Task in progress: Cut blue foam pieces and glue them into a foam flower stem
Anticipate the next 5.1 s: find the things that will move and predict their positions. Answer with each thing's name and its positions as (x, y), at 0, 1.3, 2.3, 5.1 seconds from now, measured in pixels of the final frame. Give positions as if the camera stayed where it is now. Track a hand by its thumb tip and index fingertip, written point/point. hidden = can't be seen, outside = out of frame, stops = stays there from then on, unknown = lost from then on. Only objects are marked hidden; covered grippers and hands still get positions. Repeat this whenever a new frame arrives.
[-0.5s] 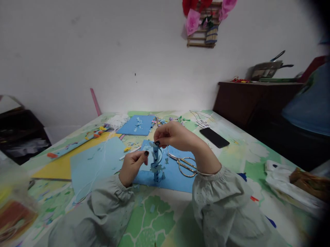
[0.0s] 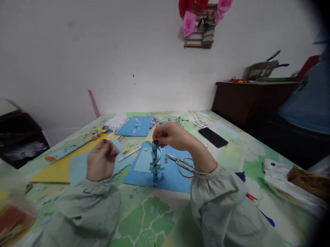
blue decorated foam stem: (155, 163) (142, 165) stops
white string with small blue foam pieces: (166, 158) (163, 162) (170, 138) (156, 182)
left hand: (112, 141)/(108, 145) (149, 150)/(148, 141) (126, 156)/(127, 158) (128, 165)/(135, 147)
right hand: (158, 141)/(156, 144) (156, 124)/(155, 124) (190, 102)/(190, 102) (146, 147)/(152, 142)

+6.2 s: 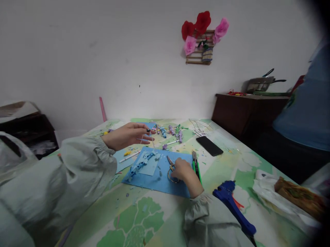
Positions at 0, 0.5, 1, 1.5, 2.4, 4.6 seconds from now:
white string with small blue foam pieces: (158, 165) (153, 151) (155, 152) (157, 154) (150, 161) (173, 161)
gold-handled scissors: (172, 169) (172, 154) (169, 157) (171, 155) (175, 160) (177, 165)
left hand: (151, 130)/(152, 133) (151, 130)/(151, 130) (159, 134)/(158, 134) (160, 140)/(158, 141) (158, 142)/(154, 144) unknown
right hand: (171, 168)/(172, 163) (176, 141)/(164, 157) (177, 141)/(161, 161) (176, 142)/(164, 159) (169, 161)/(169, 162) (174, 146)/(174, 144)

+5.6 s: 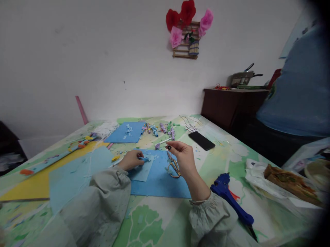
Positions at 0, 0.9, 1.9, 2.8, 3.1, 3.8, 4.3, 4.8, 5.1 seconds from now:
blue decorated foam stem: (143, 159) (140, 150) (150, 154) (150, 154) (149, 153) (148, 148) (147, 119) (139, 119) (129, 121)
white string with small blue foam pieces: (168, 163) (169, 143) (163, 142) (159, 145) (157, 153) (159, 147) (174, 134) (167, 138) (160, 136)
left hand: (142, 161)/(143, 159) (152, 141)/(145, 131) (158, 146)/(151, 132) (158, 146)/(151, 134) (158, 147)/(152, 135) (150, 139)/(150, 131) (132, 131)/(128, 125) (121, 123)/(118, 121) (114, 121)/(111, 119)
right hand: (167, 147)/(167, 144) (166, 119)/(166, 117) (161, 127)/(157, 127) (163, 131)/(156, 132) (164, 133)/(156, 136) (165, 130)/(163, 128) (174, 123)/(178, 121) (167, 125)/(171, 122) (159, 128)/(161, 124)

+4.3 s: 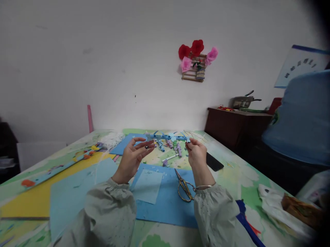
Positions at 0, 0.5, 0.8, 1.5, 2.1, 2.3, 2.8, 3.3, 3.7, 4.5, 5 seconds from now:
blue decorated foam stem: (166, 137) (158, 137) (150, 138) (157, 177) (164, 180) (163, 179) (163, 179) (164, 180) (165, 179) stops
white string with small blue foam pieces: (186, 152) (179, 156) (174, 154) (164, 169) (167, 167) (167, 167) (168, 174) (168, 176) (169, 176) (173, 177) (172, 177)
left hand: (150, 147)/(145, 141) (140, 139)/(136, 136) (134, 137)/(130, 134) (151, 162)/(155, 161) (161, 167)/(163, 159) (161, 167)/(161, 157) (162, 165)/(163, 158) (162, 165)/(164, 159) (163, 163)/(164, 159) (163, 162)/(165, 162) (167, 163)/(164, 155)
right hand: (187, 142)/(190, 139) (180, 143)/(183, 140) (173, 146)/(175, 142) (169, 150)/(166, 148) (171, 154)/(164, 156) (170, 155)/(163, 157) (170, 156)/(163, 159) (170, 157)/(165, 159) (169, 156)/(166, 159) (172, 156)/(167, 158) (172, 155)/(168, 158)

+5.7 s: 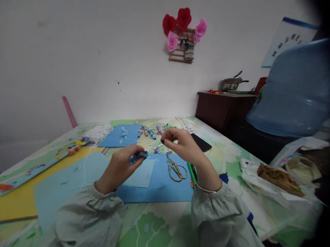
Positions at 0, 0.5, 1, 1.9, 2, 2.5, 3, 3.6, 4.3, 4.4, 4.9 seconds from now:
blue decorated foam stem: (138, 157) (112, 173) stops
white string with small blue foam pieces: (168, 161) (169, 169) (171, 167) (152, 177) (152, 179) (143, 190) (138, 192) (138, 191) (143, 185) (147, 185) (123, 184)
gold-handled scissors: (176, 169) (176, 169) (176, 169) (176, 169) (176, 169) (174, 164) (153, 182) (154, 181) (168, 167) (167, 167) (172, 170)
dark blue hot glue gun: (237, 199) (237, 199) (237, 199) (237, 199) (237, 199) (237, 199) (237, 199) (237, 199) (237, 199) (237, 199) (229, 197)
left hand: (144, 157)/(146, 152) (151, 169)/(154, 167) (169, 155)/(170, 151) (152, 161)/(151, 162) (149, 161)/(150, 164) (144, 164)/(141, 171) (138, 162)/(135, 168) (140, 164)/(136, 172) (145, 165)/(146, 172) (145, 164)/(148, 170) (126, 156)/(128, 159)
right hand: (167, 141)/(163, 142) (172, 153)/(170, 153) (170, 153)/(168, 154) (162, 160)/(159, 155) (169, 161)/(168, 156) (174, 170)/(175, 164) (143, 189)/(153, 189) (141, 185)/(155, 188) (169, 169)/(170, 167) (172, 169)/(171, 170) (227, 198)/(233, 190)

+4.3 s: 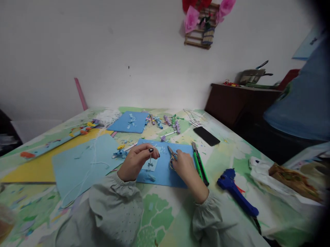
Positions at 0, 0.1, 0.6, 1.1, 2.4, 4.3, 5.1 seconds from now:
blue decorated foam stem: (121, 154) (121, 154) (121, 154) (142, 155) (160, 173) (160, 173) hidden
white string with small blue foam pieces: (151, 168) (155, 168) (131, 166) (134, 173) hidden hidden hidden
dark blue hot glue gun: (236, 191) (236, 191) (235, 191) (237, 188) (252, 216) (251, 224) (248, 227)
left hand: (154, 150)/(154, 157) (154, 149)/(156, 155) (135, 140)/(137, 143) (141, 156)/(143, 158) (155, 176)/(164, 180) (155, 176)/(167, 172) unknown
right hand: (175, 158)/(175, 157) (178, 158)/(176, 159) (232, 193)/(239, 186) (233, 189)/(234, 185) (249, 236)/(231, 229) (240, 240)/(230, 228) (239, 241)/(233, 234)

